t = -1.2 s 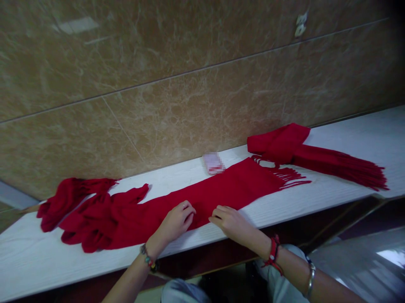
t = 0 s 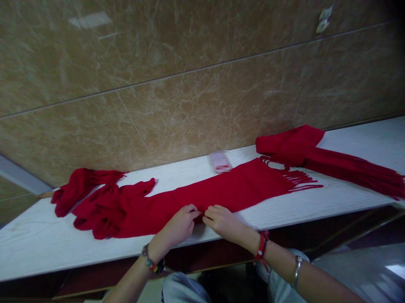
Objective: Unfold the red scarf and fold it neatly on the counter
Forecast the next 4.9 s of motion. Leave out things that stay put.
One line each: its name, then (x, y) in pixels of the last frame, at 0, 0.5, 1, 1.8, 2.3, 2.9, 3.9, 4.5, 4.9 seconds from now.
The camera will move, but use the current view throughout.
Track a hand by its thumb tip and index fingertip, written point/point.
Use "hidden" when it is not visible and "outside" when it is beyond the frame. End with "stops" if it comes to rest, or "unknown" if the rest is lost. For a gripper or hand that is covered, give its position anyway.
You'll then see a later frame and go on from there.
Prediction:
left hand: (191, 218)/(202, 215) (185, 212)/(197, 204) (186, 207)/(199, 203) (179, 211)/(191, 204) (179, 207)/(189, 198) (186, 201)/(197, 195) (185, 193)/(193, 186) (193, 193)/(196, 182) (180, 227)/(187, 214)

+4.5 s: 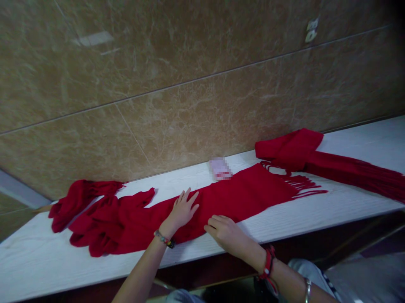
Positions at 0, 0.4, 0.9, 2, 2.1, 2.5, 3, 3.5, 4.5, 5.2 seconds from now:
left hand: (193, 204)/(196, 192) (181, 242)/(188, 228) (177, 236)/(186, 229) (173, 237)/(183, 234) (169, 235)/(179, 230) (174, 247)/(183, 240) (175, 245)/(185, 239) (186, 235)/(198, 231) (179, 216)/(183, 209) (179, 214)/(185, 206)
right hand: (209, 232)/(209, 234) (210, 231)/(209, 233) (203, 231)/(203, 231) (200, 241)/(200, 241) (200, 241)/(200, 241) (200, 239)/(201, 241) (198, 236)/(199, 239) (200, 243)/(200, 245) stops

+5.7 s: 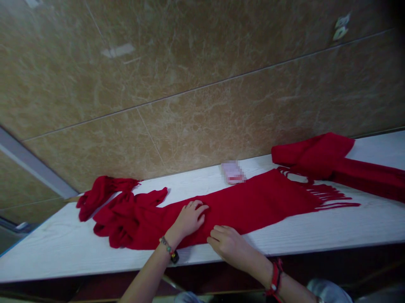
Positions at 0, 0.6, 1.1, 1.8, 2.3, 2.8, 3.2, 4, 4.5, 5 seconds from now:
red fringed scarf: (209, 215) (208, 216) (206, 215) (207, 213) (208, 209) (210, 208) (210, 209) (201, 216) (207, 201) (209, 191)
left hand: (200, 212)/(204, 203) (200, 211)/(200, 199) (197, 206)/(196, 196) (221, 231)/(227, 214) (229, 227)/(240, 218) (232, 221)/(237, 222) (233, 224)/(237, 226) (209, 196)/(206, 197) (217, 175)/(218, 169) (266, 152)/(268, 149)
right hand: (211, 241)/(213, 246) (210, 240)/(213, 246) (213, 237)/(213, 238) (259, 228)/(251, 214) (269, 221)/(256, 216) (259, 217)/(257, 216) (259, 220)/(258, 221) (221, 234)/(221, 236) (236, 214)/(232, 212) (311, 180)/(302, 180)

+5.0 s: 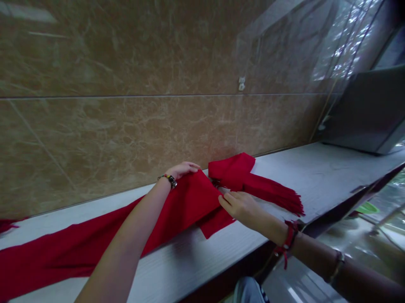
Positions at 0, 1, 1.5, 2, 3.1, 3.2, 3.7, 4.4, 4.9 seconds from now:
red fringed scarf: (130, 229) (144, 228) (130, 239) (117, 241) stops
left hand: (199, 173)/(202, 169) (209, 197)/(216, 184) (191, 240)/(192, 221) (173, 237)/(178, 220) (159, 229)/(171, 221) (158, 228)/(169, 223) (161, 232)/(168, 231) (155, 237)/(169, 236) (165, 237)/(174, 236)
right hand: (227, 201)/(222, 201) (237, 211)/(231, 210) (227, 217)/(217, 212) (217, 214)/(208, 211) (213, 209)/(207, 211) (213, 208)/(208, 211) (215, 209)/(208, 210) (225, 214)/(215, 212) (223, 218)/(216, 215)

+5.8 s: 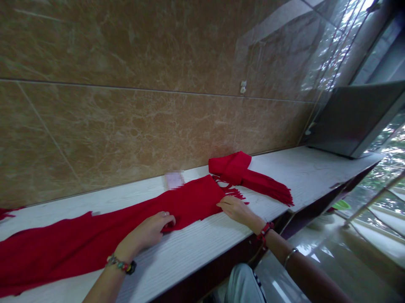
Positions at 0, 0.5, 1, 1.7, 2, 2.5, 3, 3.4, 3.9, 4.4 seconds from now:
red fringed scarf: (127, 226) (130, 225) (134, 222) (135, 222) (133, 222) (126, 230) stops
left hand: (162, 230)/(174, 229) (205, 207)/(210, 207) (210, 199)/(214, 194) (208, 184)/(208, 178) (197, 199)/(200, 189) (191, 221)/(194, 205) (191, 222)/(196, 207) (193, 218)/(199, 206) (188, 214)/(192, 215) (186, 214)/(190, 214)

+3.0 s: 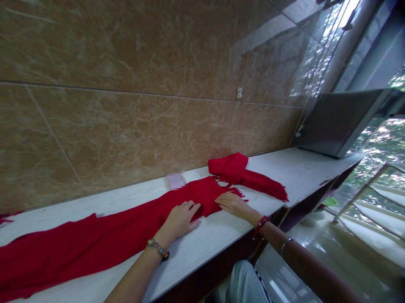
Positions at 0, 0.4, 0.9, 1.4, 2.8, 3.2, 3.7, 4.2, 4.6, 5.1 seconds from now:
left hand: (196, 219)/(201, 206) (198, 216)/(203, 205) (192, 213)/(196, 213) (191, 213)/(195, 213) (208, 233)/(213, 214) (208, 232)/(213, 215) (206, 226)/(212, 217) (178, 204)/(180, 197) (159, 202)/(158, 200) (131, 216)/(131, 213)
right hand: (220, 205)/(215, 203) (219, 201)/(216, 201) (216, 204)/(213, 204) (218, 205)/(215, 206) (197, 175)/(193, 174) (206, 168)/(203, 167) (220, 206)/(213, 206) (201, 190)/(197, 183) (190, 198)/(188, 186) (189, 199)/(188, 188)

